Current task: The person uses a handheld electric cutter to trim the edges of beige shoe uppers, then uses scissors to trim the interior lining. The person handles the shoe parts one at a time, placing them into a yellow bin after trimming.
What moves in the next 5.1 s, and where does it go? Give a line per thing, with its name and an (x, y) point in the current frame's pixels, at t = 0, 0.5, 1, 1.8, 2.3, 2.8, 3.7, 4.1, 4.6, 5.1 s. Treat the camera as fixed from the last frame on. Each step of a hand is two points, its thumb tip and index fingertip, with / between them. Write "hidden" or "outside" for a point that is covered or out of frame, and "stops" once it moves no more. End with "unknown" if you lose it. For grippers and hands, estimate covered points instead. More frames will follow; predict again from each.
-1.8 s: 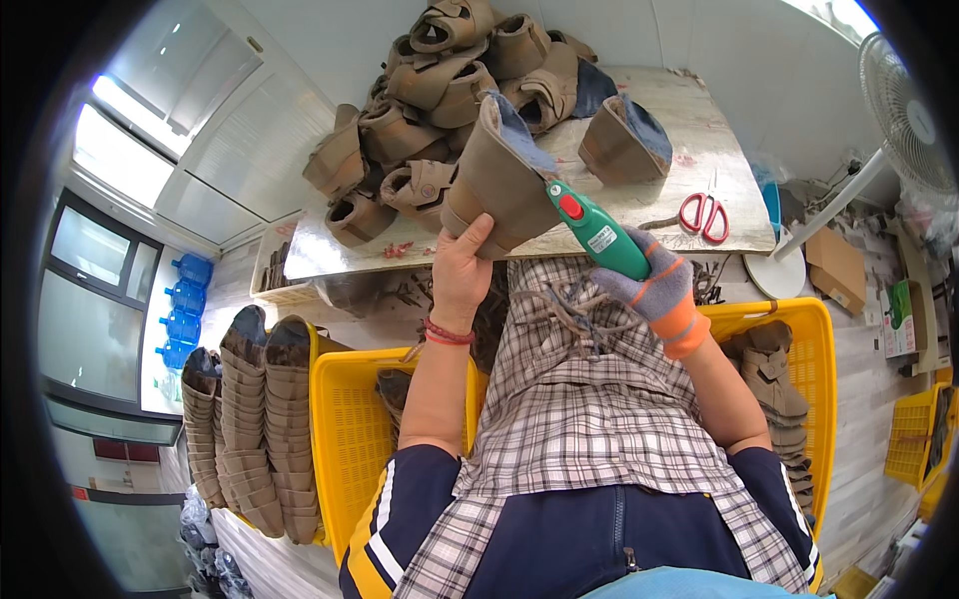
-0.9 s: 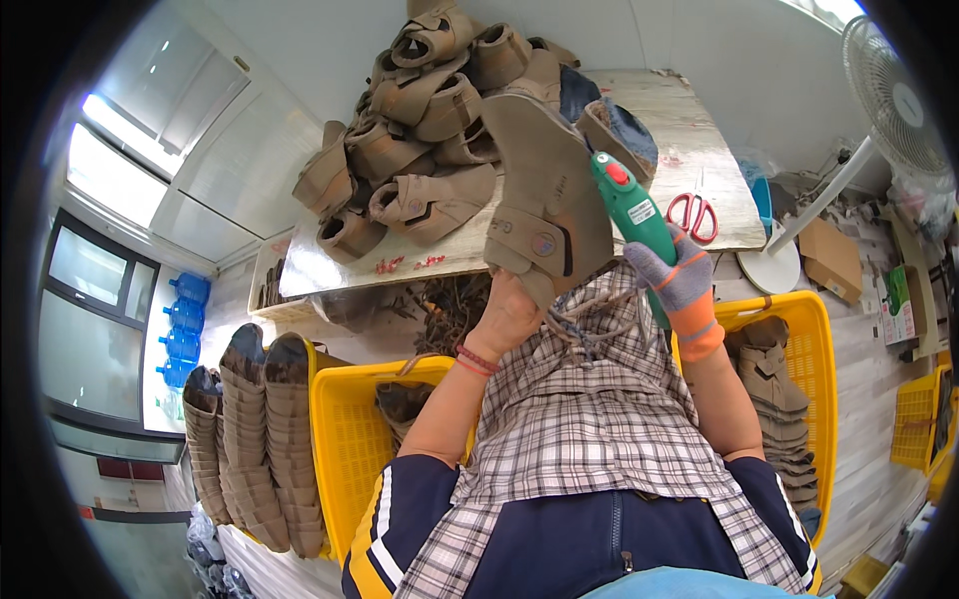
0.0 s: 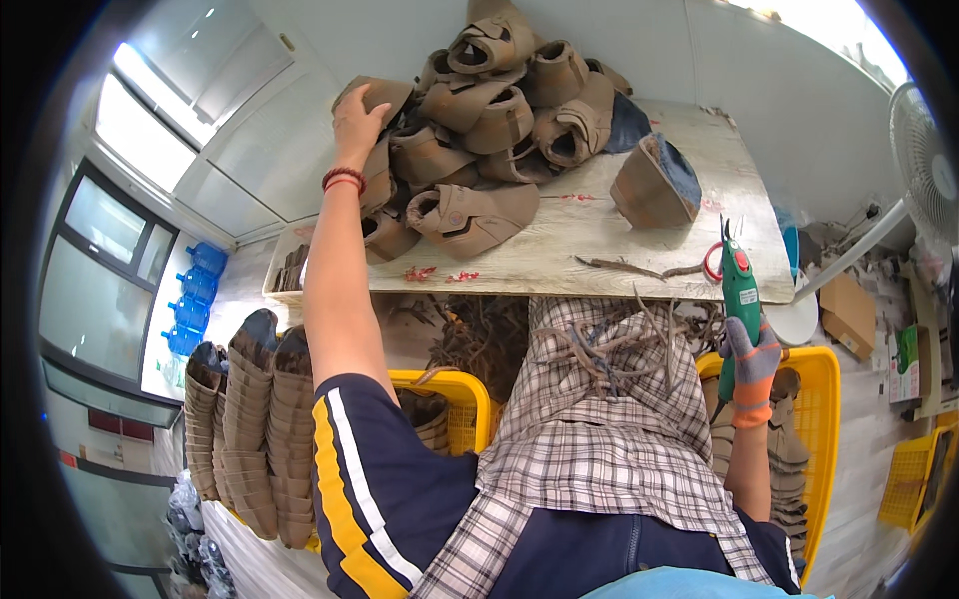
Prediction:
green electric cutter: (739, 291) (745, 299) (778, 293) (654, 319) (657, 317) (656, 303) (686, 273) (721, 250) (673, 331) (666, 323)
beige shoe upper: (378, 102) (391, 121) stops
beige shoe upper: (655, 184) (655, 184) (636, 193) (519, 244) (545, 245) (564, 231) (586, 213) (612, 250) (545, 256) (565, 248)
left hand: (383, 104)/(367, 85) (553, 171)/(552, 182) (587, 161)/(600, 161) (446, 225)/(470, 215) (487, 227)/(512, 218) (522, 247)/(536, 213) (576, 310)/(592, 290) (585, 323)/(593, 287) (485, 232)/(508, 222) (512, 239)/(530, 217)
right hand: (732, 323)/(734, 319) (732, 328)/(736, 324) (755, 323)/(766, 312) (656, 350)/(684, 307) (651, 349)/(683, 300) (644, 345)/(672, 296) (670, 307)/(683, 285) (704, 279)/(709, 272) (666, 365)/(693, 318) (657, 359)/(684, 310)

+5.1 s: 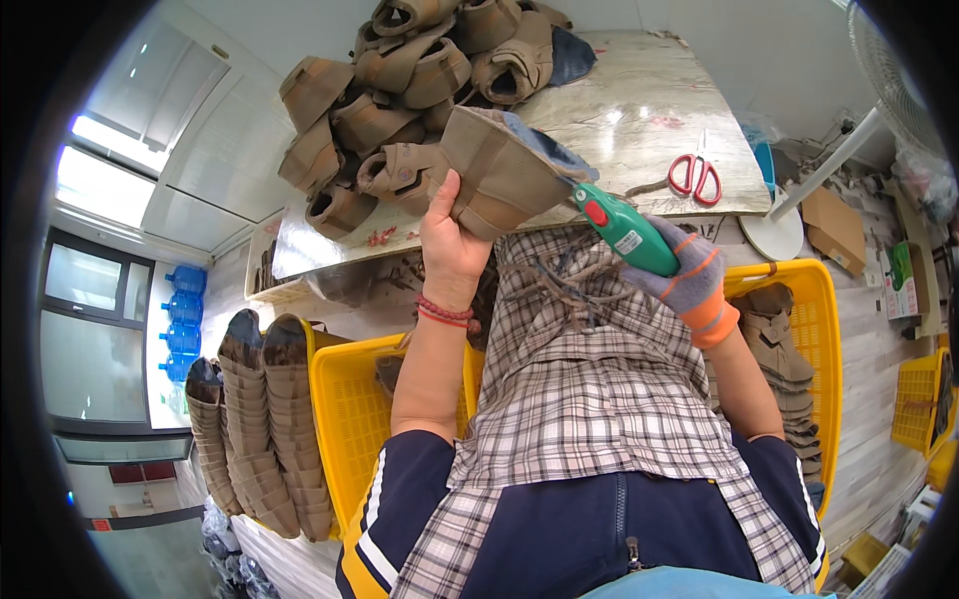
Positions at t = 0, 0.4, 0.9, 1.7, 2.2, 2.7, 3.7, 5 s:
green electric cutter: (623, 231) (664, 196) (760, 172) (750, 175) (750, 175) (750, 175) (750, 175) (723, 138)
beige shoe upper: (505, 172) (529, 142) (520, 278) (603, 71) (613, 61) stops
beige shoe upper: hidden hidden hidden hidden hidden (769, 452) (601, 269) (504, 197)
beige shoe upper: hidden hidden hidden hidden hidden (794, 469) (707, 298) (532, 151)
beige shoe upper: hidden hidden hidden hidden (764, 524) (819, 481) (727, 273) (553, 123)
beige shoe upper: hidden hidden hidden hidden hidden hidden (723, 518) (649, 107)
nested beige shoe uppers: hidden hidden hidden hidden hidden hidden (753, 512) (691, 89)
left hand: (451, 174)/(467, 151) (525, 178)/(530, 160) (469, 273)/(464, 248) (566, 69)/(583, 49) (624, 140)/(634, 124) (732, 383)/(741, 373) (584, 248)/(603, 235) (486, 213)/(489, 191)
right hand: (625, 273)/(646, 218) (656, 239)/(672, 209) (754, 175)/(750, 192) (700, 219)/(720, 200) (709, 510)/(717, 527) (783, 484)/(786, 481) (689, 512)/(697, 520) (730, 141)/(737, 143)

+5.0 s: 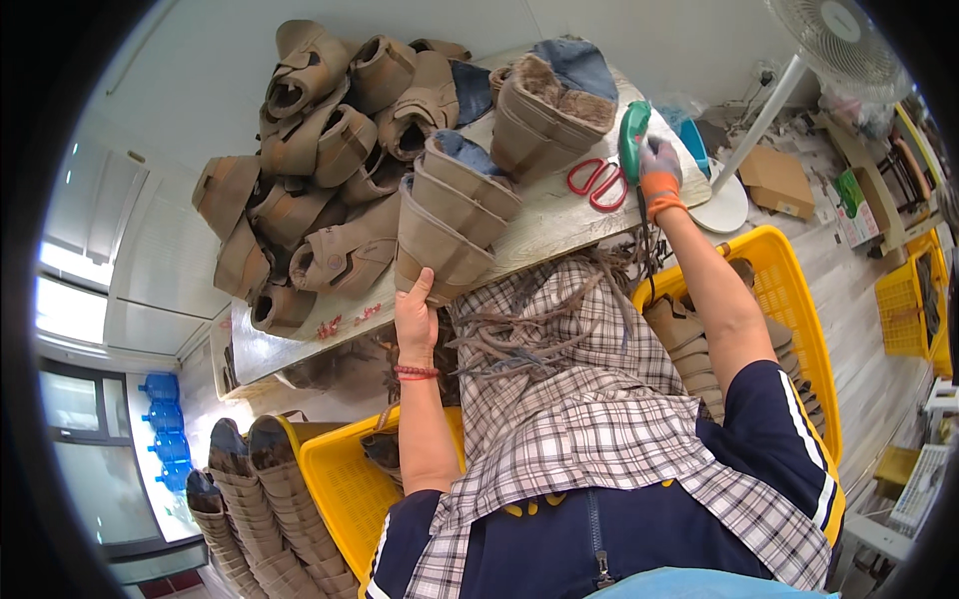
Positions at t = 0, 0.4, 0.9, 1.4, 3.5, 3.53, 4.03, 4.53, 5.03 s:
green electric cutter: (634, 138) (654, 139) (654, 177) (620, 240) (587, 209) (588, 208) (658, 192) (648, 215) (615, 222)
beige shoe upper: (439, 252) (377, 257) (355, 249) (412, 244) (459, 175) (462, 175) (411, 112) (449, 119) (449, 119)
beige shoe upper: (453, 213) (473, 242) (473, 242) (473, 242) (473, 242) (473, 242) (473, 242) (473, 242) (395, 248)
left hand: (426, 271)/(424, 249) (372, 296)/(363, 275) (270, 277)/(283, 253) (315, 262)/(329, 237) (494, 283)/(494, 252) (494, 285)/(495, 255) (411, 178)/(418, 155) (433, 269)/(430, 274) (386, 263)/(372, 243)
right hand: (640, 140)/(648, 139) (645, 141)/(646, 145) (671, 208)/(661, 206) (629, 280)/(654, 226) (595, 252)/(600, 232) (596, 251)/(599, 233) (659, 215)/(652, 221) (655, 236)/(649, 247) (617, 254)/(621, 250)

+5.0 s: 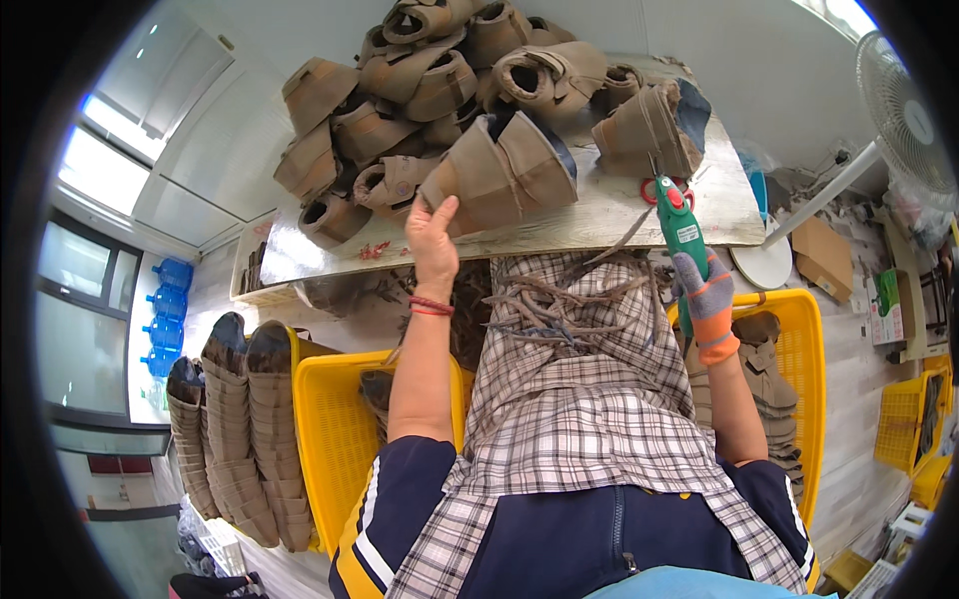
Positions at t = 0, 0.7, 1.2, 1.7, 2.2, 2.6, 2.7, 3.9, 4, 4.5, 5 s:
green electric cutter: (680, 229) (617, 237) (630, 252) (625, 248) (627, 234) (642, 214) (646, 213) (724, 232) (722, 234) (680, 231) (625, 264)
beige shoe upper: (472, 183) (427, 209) (480, 200) (517, 172) (518, 141) (527, 138) (534, 143) (532, 23) (654, 58) stops
beige shoe upper: (535, 162) (535, 162) (535, 162) (535, 162) (535, 162) (535, 162) (535, 162) (535, 162) (535, 162) (481, 188) (451, 213)
left hand: (452, 198)/(444, 176) (334, 222)/(355, 198) (391, 198)/(419, 178) (420, 187)/(445, 154) (512, 232)/(510, 200) (533, 254)/(545, 238) (534, 268)/(547, 251) (487, 68)/(489, 39) (453, 120)/(439, 105) (436, 185)/(446, 173) (375, 213)/(393, 197)
right hand: (675, 259)/(678, 256) (620, 275)/(650, 230) (632, 293)/(662, 246) (622, 293)/(654, 243) (617, 283)/(644, 249) (639, 258)/(647, 246) (647, 254)/(649, 246) (725, 255)/(717, 267) (723, 258)/(714, 269) (670, 264)/(683, 251) (623, 299)/(651, 262)

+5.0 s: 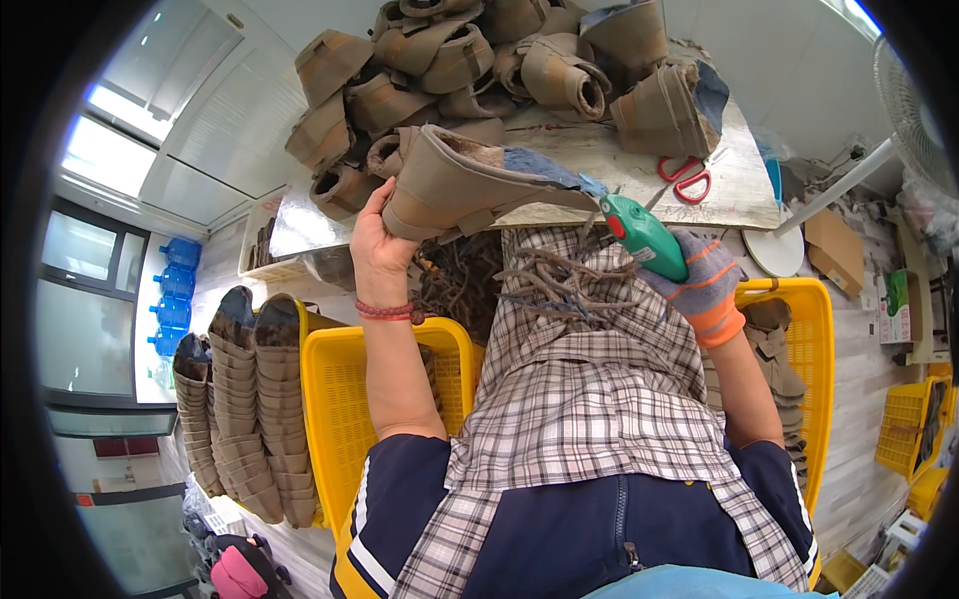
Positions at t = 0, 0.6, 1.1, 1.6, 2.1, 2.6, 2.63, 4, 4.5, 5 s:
green electric cutter: (643, 238) (633, 243) (632, 243) (630, 243) (628, 242) (624, 220) (624, 219) (749, 221) (763, 227) (746, 211)
beige shoe upper: (465, 184) (489, 186) (489, 190) (495, 189) (510, 186) (543, 139) (545, 137) (574, 31) (548, 77) (548, 77)
beige shoe upper: (653, 115) (653, 115) (653, 115) (653, 115) (653, 115) (653, 115) (653, 115) (653, 115) (667, 118) (639, 98)
left hand: (387, 182)/(406, 166) (415, 175)/(435, 161) (407, 183)/(426, 170) (414, 181)/(432, 168) (435, 177)/(457, 165) (478, 188)/(479, 151) (484, 191)/(483, 152) (493, 57)/(502, 30) (650, 131)/(642, 119) (613, 114)/(602, 108)
right hand: (640, 273)/(669, 236) (636, 283)/(658, 241) (638, 282)/(655, 244) (634, 279)/(654, 243) (629, 281)/(652, 242) (618, 267)/(648, 230) (618, 267)/(648, 230) (743, 240)/(739, 247) (757, 246)/(751, 254) (740, 233)/(736, 239)

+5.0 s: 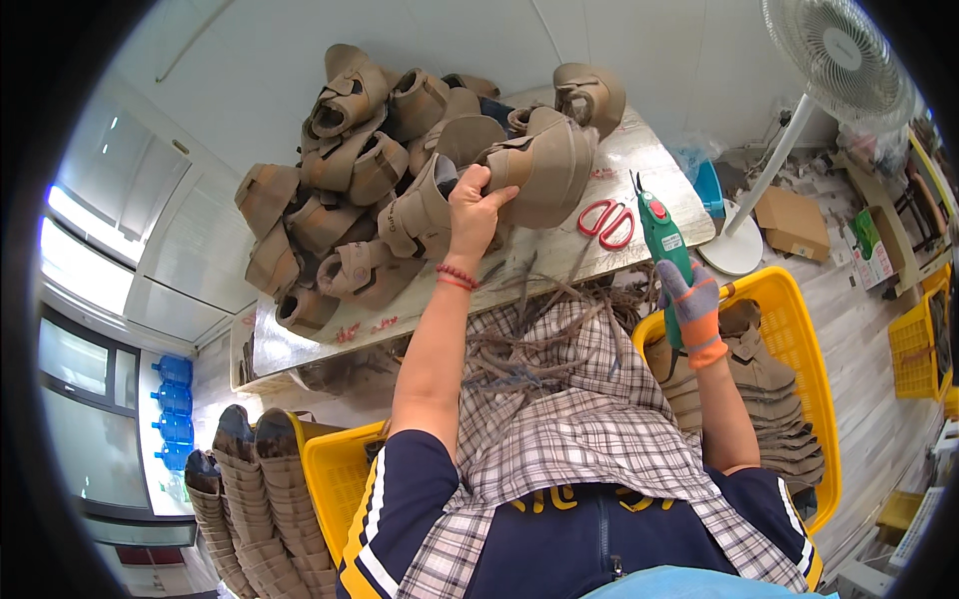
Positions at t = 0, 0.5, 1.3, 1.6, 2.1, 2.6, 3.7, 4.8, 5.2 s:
green electric cutter: (664, 240) (670, 251) (667, 236) (671, 240) (618, 236) (589, 265) (548, 279) (567, 236) (606, 202)
beige shoe upper: (532, 168) (566, 189) (560, 190) (521, 149) (428, 174) (412, 225) (418, 231) (452, 211) (474, 240)
nested beige shoe uppers: (566, 168) (591, 212) (562, 217) stops
left hand: (514, 190)/(501, 189) (537, 222)/(528, 209) (528, 191)/(519, 180) (500, 149)/(504, 131) (340, 189)/(362, 166) (336, 252)/(349, 234) (367, 264)/(378, 227) (479, 321)/(485, 301) (479, 339)/(493, 317)
right hand: (662, 264)/(663, 269) (664, 263)/(665, 274) (664, 254)/(664, 263) (666, 256)/(666, 265) (611, 276)/(640, 241) (594, 300)/(619, 256) (553, 325)/(574, 272) (571, 279)/(579, 271) (614, 240)/(610, 244)

